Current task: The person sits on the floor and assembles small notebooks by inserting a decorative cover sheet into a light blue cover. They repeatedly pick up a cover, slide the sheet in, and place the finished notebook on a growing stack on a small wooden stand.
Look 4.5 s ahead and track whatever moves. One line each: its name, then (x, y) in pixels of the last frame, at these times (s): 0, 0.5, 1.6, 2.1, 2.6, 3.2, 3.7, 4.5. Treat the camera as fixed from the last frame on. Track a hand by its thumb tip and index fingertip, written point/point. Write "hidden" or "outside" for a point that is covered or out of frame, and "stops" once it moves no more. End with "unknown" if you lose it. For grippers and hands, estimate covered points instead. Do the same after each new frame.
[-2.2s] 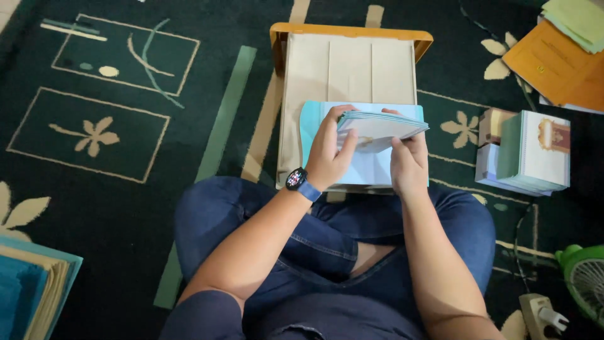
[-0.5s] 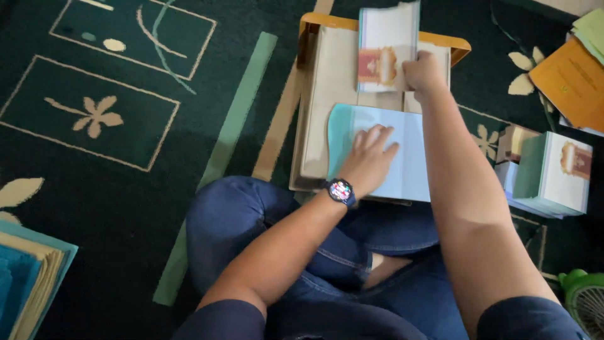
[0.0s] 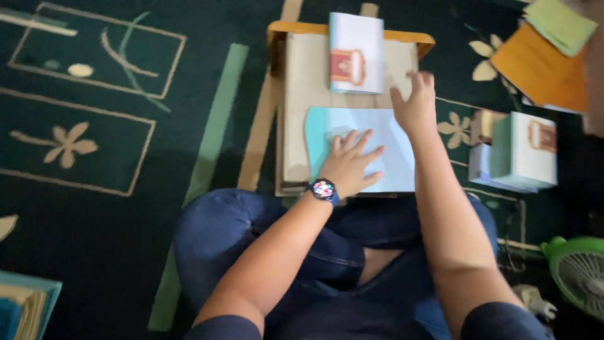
light blue folding card with red ornament: (371, 147) (399, 149) (385, 157) (366, 154) (366, 155) (389, 153) (381, 147) (386, 134)
left hand: (378, 173)/(382, 148) (372, 178)/(371, 153) (357, 162)/(349, 150) (340, 151)/(342, 125) (331, 146)/(344, 114) (369, 149)/(367, 150) (346, 130)/(335, 119) (373, 148)/(371, 160)
right hand: (394, 91)/(408, 75) (413, 166)/(420, 149) (406, 172)/(406, 150) (363, 154)/(365, 137) (362, 165)/(381, 144) (404, 157)/(413, 141) (392, 161)/(410, 174) (380, 151)/(386, 148)

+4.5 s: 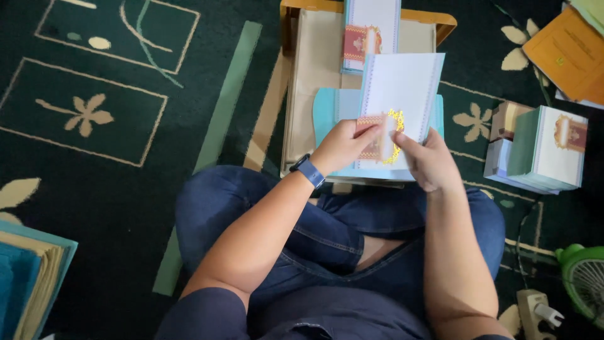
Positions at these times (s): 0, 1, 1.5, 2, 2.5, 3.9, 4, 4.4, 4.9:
light blue folding card with red ornament: (398, 113) (375, 30) (369, 28) stops
light blue folding card with red ornament: (340, 109) (340, 109) (365, 121) (394, 131) (406, 126) (430, 142) (427, 146) (428, 170) (384, 78)
left hand: (384, 127)/(382, 141) (379, 143)/(375, 112) (380, 139)/(378, 130) (376, 114)/(381, 115) (364, 129)/(363, 117) (396, 151)/(387, 103) (400, 156)/(389, 153) (393, 171)/(425, 122) (362, 106)/(364, 101)
right hand: (392, 132)/(399, 130) (377, 49)/(412, 23) (441, 125)/(438, 116) (416, 145)/(393, 137) (459, 138)/(450, 129) (418, 150)/(417, 135) (416, 148)/(411, 137) (428, 163)/(417, 155) (383, 130)/(432, 96)

